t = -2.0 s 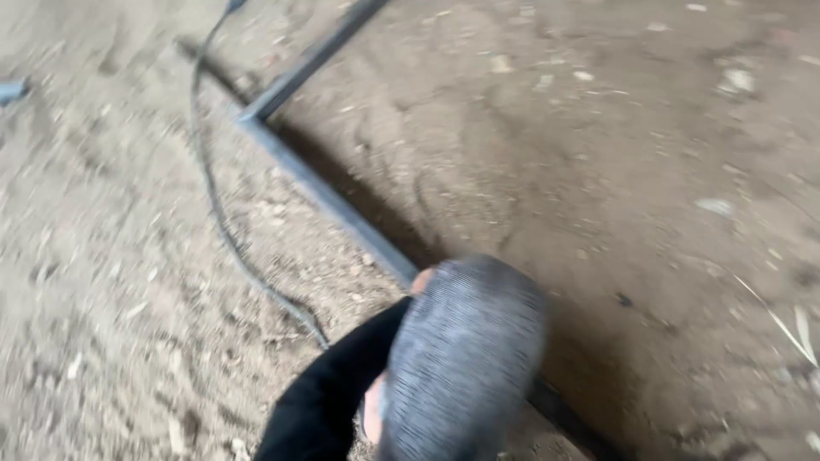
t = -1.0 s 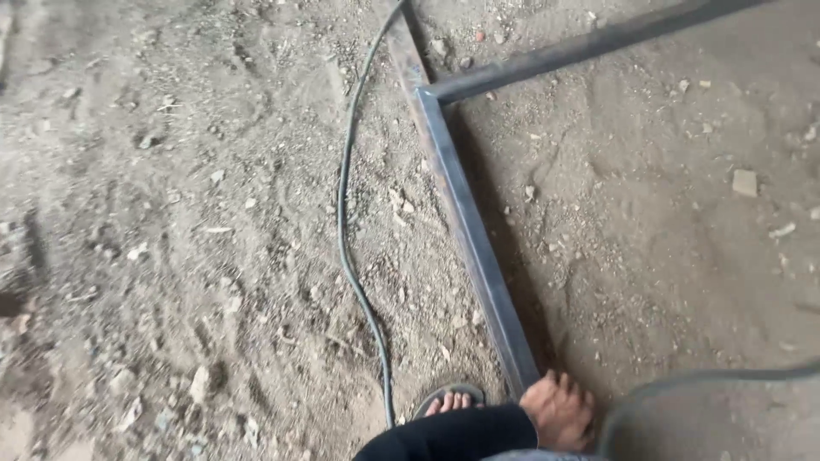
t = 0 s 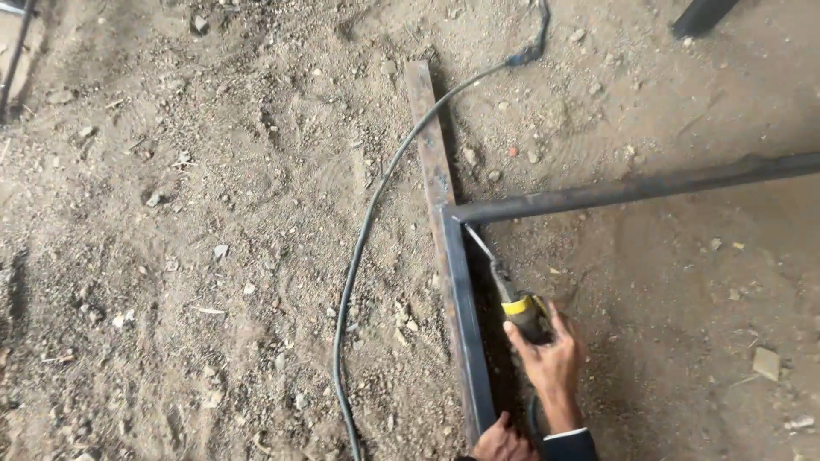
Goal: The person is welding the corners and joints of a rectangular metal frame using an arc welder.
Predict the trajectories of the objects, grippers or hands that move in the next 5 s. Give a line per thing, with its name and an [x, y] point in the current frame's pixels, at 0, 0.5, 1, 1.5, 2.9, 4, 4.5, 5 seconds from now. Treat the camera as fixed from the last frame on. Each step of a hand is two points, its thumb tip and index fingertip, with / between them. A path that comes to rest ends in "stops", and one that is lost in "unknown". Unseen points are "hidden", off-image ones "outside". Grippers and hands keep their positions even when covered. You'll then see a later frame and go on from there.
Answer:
left hand: [533, 450]/[533, 445] outside/[511, 456] [520, 460]/[512, 448] outside/[524, 453] outside/[512, 455] [503, 457]/[504, 449] outside/[508, 458] outside
right hand: [510, 327]/[551, 301] [506, 323]/[544, 298] [504, 322]/[543, 297] [504, 319]/[531, 290] [502, 318]/[538, 293] [501, 314]/[529, 290] [514, 314]/[530, 292] [513, 321]/[521, 307]

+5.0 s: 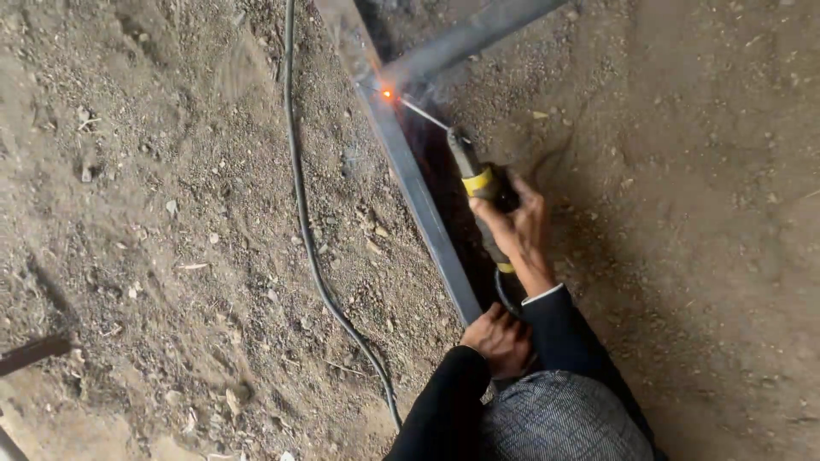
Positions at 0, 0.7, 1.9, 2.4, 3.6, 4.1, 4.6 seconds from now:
left hand: [529, 355]/[517, 335] [519, 335]/[513, 328] [520, 343]/[516, 331] [517, 343]/[516, 329] [515, 342]/[512, 333] [516, 348]/[509, 336] [519, 340]/[512, 328]

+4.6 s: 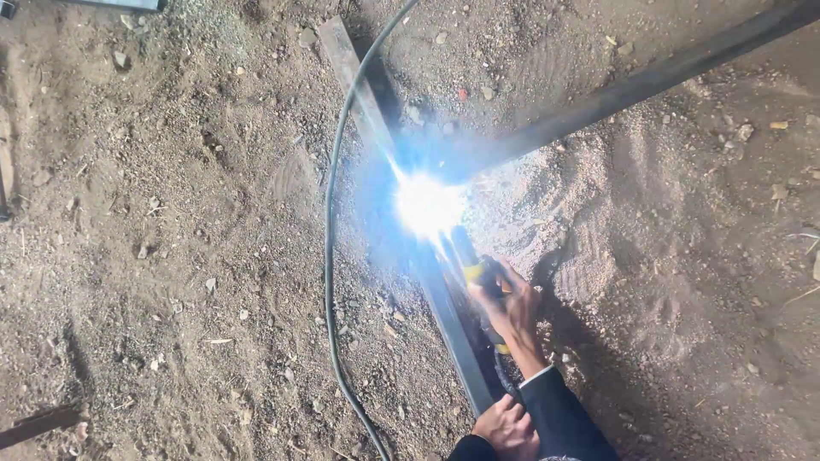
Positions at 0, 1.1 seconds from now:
black and yellow welding electrode holder: [479, 278] [617, 314]
right hand: [475, 286]/[498, 260] [591, 324]/[629, 301]

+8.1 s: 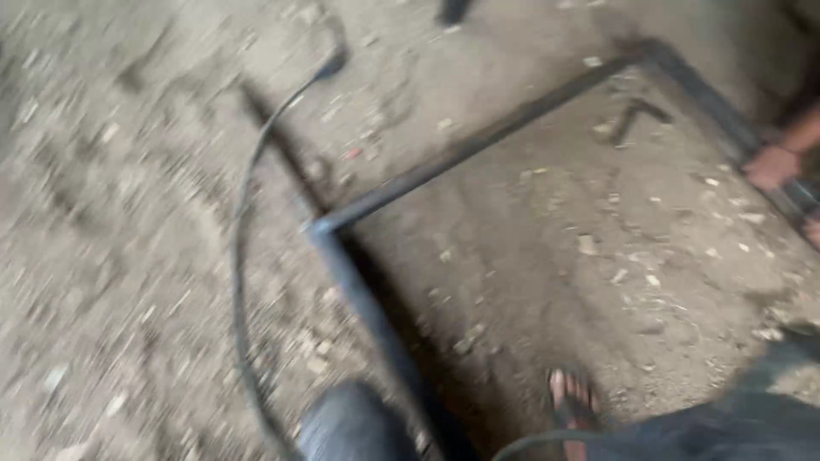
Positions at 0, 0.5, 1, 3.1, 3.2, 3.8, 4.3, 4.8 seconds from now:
black and yellow welding electrode holder: hidden outside outside [677, 80] [676, 80] [672, 82] [674, 74] [678, 68]
right hand: [586, 246]/[571, 236] outside outside [671, 84]/[695, 79] [670, 83]/[694, 78] [668, 84]/[691, 84] [665, 80]/[688, 72] [670, 69]/[689, 65]

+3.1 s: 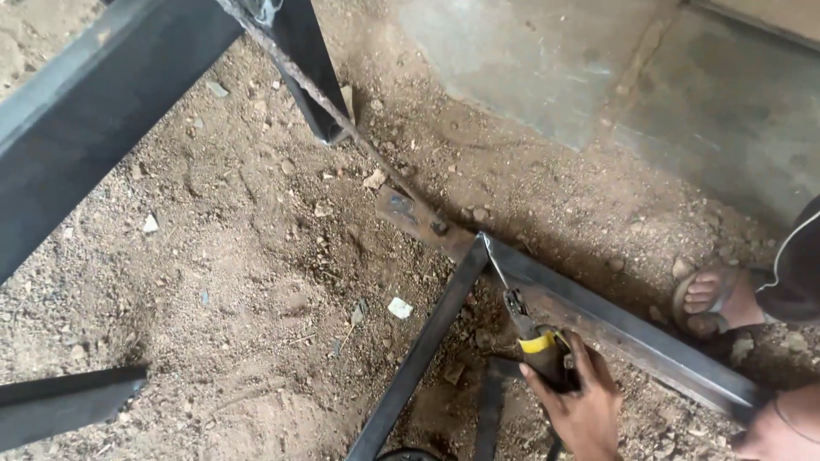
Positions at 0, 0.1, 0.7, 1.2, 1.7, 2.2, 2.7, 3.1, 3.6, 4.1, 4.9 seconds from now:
black and yellow welding electrode holder: [541, 351] [540, 351] [535, 351] [530, 346] [529, 350] [527, 349] [527, 348] [522, 346] stops
right hand: [531, 370]/[576, 333] [529, 371]/[573, 332] [525, 371]/[573, 336] [516, 375]/[555, 331] [513, 365]/[549, 326] [513, 372]/[534, 332] [519, 349]/[543, 339] [506, 363]/[542, 324] [512, 359]/[555, 326] [510, 357]/[539, 319] [510, 356]/[552, 321]

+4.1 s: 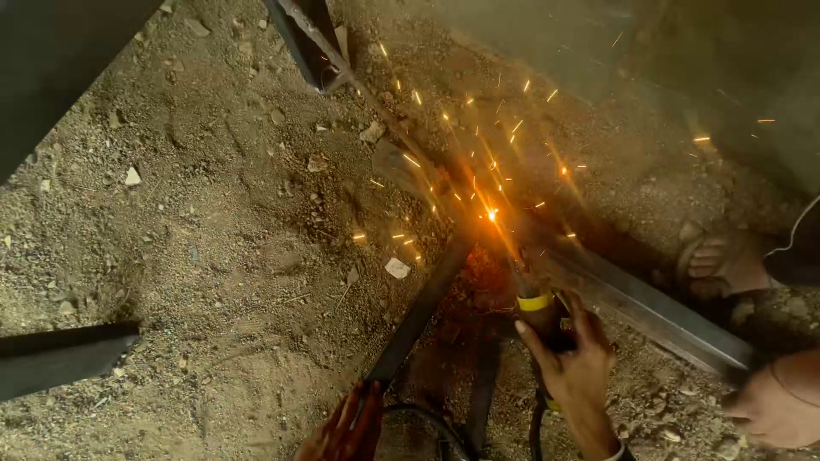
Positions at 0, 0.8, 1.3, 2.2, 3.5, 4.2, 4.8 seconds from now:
black and yellow welding electrode holder: [538, 311] [536, 310] [534, 309] [533, 311] [531, 311] [528, 312] [570, 334]
left hand: [364, 424]/[373, 398] [366, 416]/[375, 400] [367, 417]/[376, 400] [364, 420]/[374, 399] [366, 420]/[375, 400] [368, 423]/[374, 401] [358, 448]/[379, 408]
right hand: [524, 326]/[557, 288] [523, 325]/[568, 291] [519, 323]/[561, 289] [520, 324]/[565, 292] [519, 322]/[557, 290] [516, 324]/[557, 291] [552, 341]/[573, 328]

